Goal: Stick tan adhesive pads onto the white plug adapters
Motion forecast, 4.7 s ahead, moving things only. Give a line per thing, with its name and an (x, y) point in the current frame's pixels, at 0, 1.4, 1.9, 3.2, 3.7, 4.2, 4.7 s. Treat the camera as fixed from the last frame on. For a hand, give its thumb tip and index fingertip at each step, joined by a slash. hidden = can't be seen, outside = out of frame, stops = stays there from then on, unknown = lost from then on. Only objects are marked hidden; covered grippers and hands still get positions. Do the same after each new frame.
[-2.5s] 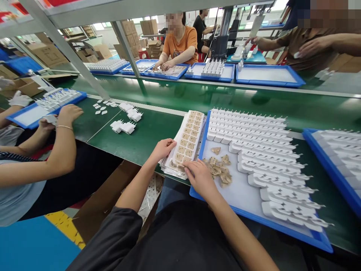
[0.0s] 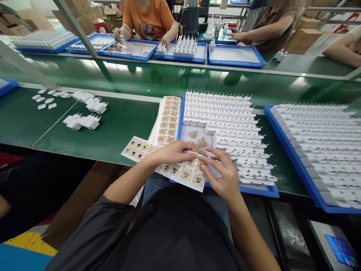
sheet of tan adhesive pads: (164, 163) (165, 145) stops
white plug adapter: (210, 129) (211, 128) (195, 160) (190, 163) (191, 164) (190, 161) (189, 161)
tan adhesive pad: hidden (208, 162) (198, 175) (191, 166) (191, 167) stops
left hand: (200, 157)/(195, 159) (209, 136)/(210, 129) (190, 165)/(190, 156) (192, 170)/(195, 154) (192, 171)/(194, 157) (189, 167)/(193, 161) (188, 167)/(192, 162)
right hand: (206, 165)/(200, 158) (213, 165)/(211, 165) (203, 171)/(203, 172) (198, 162)/(198, 161) (197, 158)/(199, 154) (194, 161)/(194, 160) (194, 163)/(194, 161)

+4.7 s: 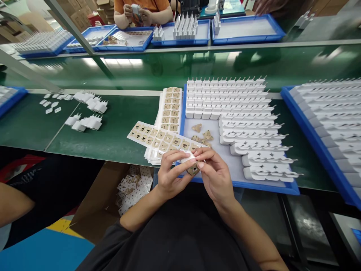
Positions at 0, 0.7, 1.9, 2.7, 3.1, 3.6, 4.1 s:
sheet of tan adhesive pads: (165, 142) (165, 142) (170, 146) (163, 154) (163, 150) (166, 139) (166, 139)
white plug adapter: (191, 163) (176, 151) (98, 125) stops
white plug adapter: hidden hidden hidden (227, 137) (227, 137) (233, 139) (202, 154)
tan adhesive pad: hidden hidden hidden hidden (202, 157) (201, 163) (202, 175)
left hand: (192, 166)/(195, 161) (180, 157)/(176, 144) (144, 130)/(144, 125) (193, 148)/(197, 139) (191, 141)/(196, 133) (228, 143)/(230, 134) (196, 159)/(197, 144)
right hand: (198, 163)/(198, 161) (214, 138)/(211, 131) (201, 147)/(197, 141) (197, 149)/(191, 147) (207, 155)/(205, 156) (210, 166)/(207, 168) (208, 170)/(207, 170)

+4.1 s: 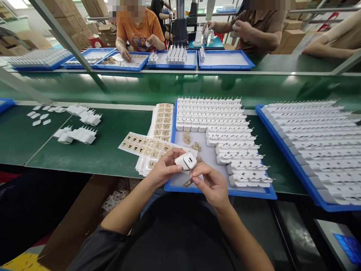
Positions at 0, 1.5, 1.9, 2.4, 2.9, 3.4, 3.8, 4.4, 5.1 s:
white plug adapter: (186, 161) (184, 171) (183, 171) (181, 170) (180, 169) (180, 169) (181, 170) (107, 141) (92, 138)
tan adhesive pad: (188, 182) (188, 171) (187, 172) (184, 172) (183, 176) (185, 177) (186, 177) hidden hidden
left hand: (183, 167)/(185, 154) (186, 180)/(189, 161) (186, 180)/(188, 161) (183, 180)/(183, 163) (186, 179)/(184, 169) (185, 177)/(186, 172) (184, 179)/(183, 163) (115, 145)/(107, 141) (144, 145)/(141, 135)
right hand: (194, 177)/(193, 177) (195, 166)/(195, 165) (190, 167)/(193, 165) (191, 162)/(194, 158) (187, 169)/(187, 168) (189, 170)/(189, 170) (189, 176)/(187, 178) (196, 153)/(195, 148) (193, 156)/(191, 150)

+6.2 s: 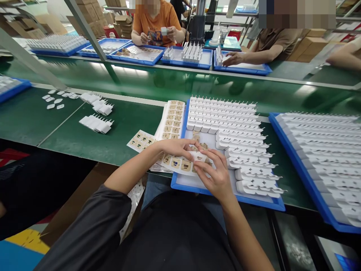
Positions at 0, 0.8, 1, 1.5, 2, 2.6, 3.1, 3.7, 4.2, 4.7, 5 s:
white plug adapter: (221, 145) (221, 145) (221, 145) (218, 141) (190, 164) (189, 168) (190, 169) (189, 170) (190, 170) (190, 171) (187, 168)
tan adhesive pad: hidden (216, 166) (210, 167) (210, 168) (193, 181) (195, 181) (193, 172) (192, 171) (191, 172) (190, 172) (188, 169)
left hand: (194, 164)/(201, 153) (195, 160)/(201, 151) (209, 153)/(212, 140) (215, 148)/(216, 141) (189, 172)/(189, 156) (189, 178)/(189, 162) (188, 178)/(189, 163) (188, 179)/(190, 164) (190, 179)/(190, 163) (190, 179)/(190, 164) (186, 178)/(184, 164)
right hand: (198, 166)/(194, 163) (218, 168)/(219, 167) (215, 170)/(214, 170) (215, 170)/(213, 170) (198, 176)/(197, 177) (201, 176)/(202, 176) (198, 167)/(199, 168) (198, 167)/(199, 168) (195, 168)/(197, 167) (194, 168)/(196, 167) (193, 168)/(195, 158)

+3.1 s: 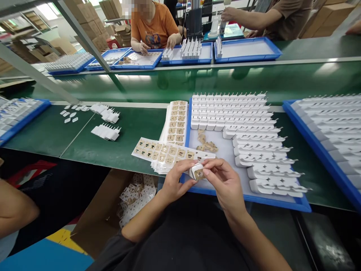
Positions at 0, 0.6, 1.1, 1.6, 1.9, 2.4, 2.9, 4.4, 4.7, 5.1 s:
sheet of tan adhesive pads: (171, 155) (171, 155) (171, 155) (171, 155) (171, 155) (171, 155) (171, 155) (174, 159) stops
white plug adapter: (196, 172) (196, 172) (196, 172) (195, 173) (193, 170) (193, 173) (197, 176) (111, 134) stops
left hand: (195, 181)/(195, 165) (196, 181)/(195, 166) (197, 181)/(196, 165) (197, 182)/(195, 166) (193, 180)/(189, 166) (199, 179)/(194, 177) (199, 184)/(195, 172) (136, 134)/(133, 129) (193, 168)/(198, 153) (199, 167)/(199, 153)
right hand: (204, 169)/(206, 169) (204, 169)/(205, 170) (201, 170)/(203, 169) (200, 170)/(202, 169) (199, 170)/(201, 160) (197, 172)/(197, 171) (202, 171)/(199, 169) (207, 159)/(205, 153) (210, 159)/(207, 153) (204, 164)/(201, 162)

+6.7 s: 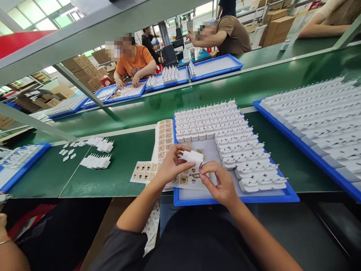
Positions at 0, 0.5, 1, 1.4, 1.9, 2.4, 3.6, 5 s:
white plug adapter: (193, 158) (191, 173) (191, 175) (191, 174) (190, 175) (187, 173) (184, 175) (101, 165)
tan adhesive pad: (195, 175) (195, 185) (195, 177) (194, 177) (194, 177) (191, 175) hidden hidden
left hand: (197, 164)/(189, 151) (195, 183)/(191, 166) (196, 184)/(192, 170) (196, 184)/(193, 170) (197, 185)/(193, 171) (195, 183)/(188, 175) (192, 184)/(184, 173) (166, 166)/(168, 157)
right hand: (202, 175)/(201, 176) (199, 179)/(200, 180) (199, 171)/(201, 171) (198, 171)/(200, 172) (196, 172)/(198, 172) (194, 173)/(193, 166) (199, 177)/(199, 177) (197, 168)/(193, 163)

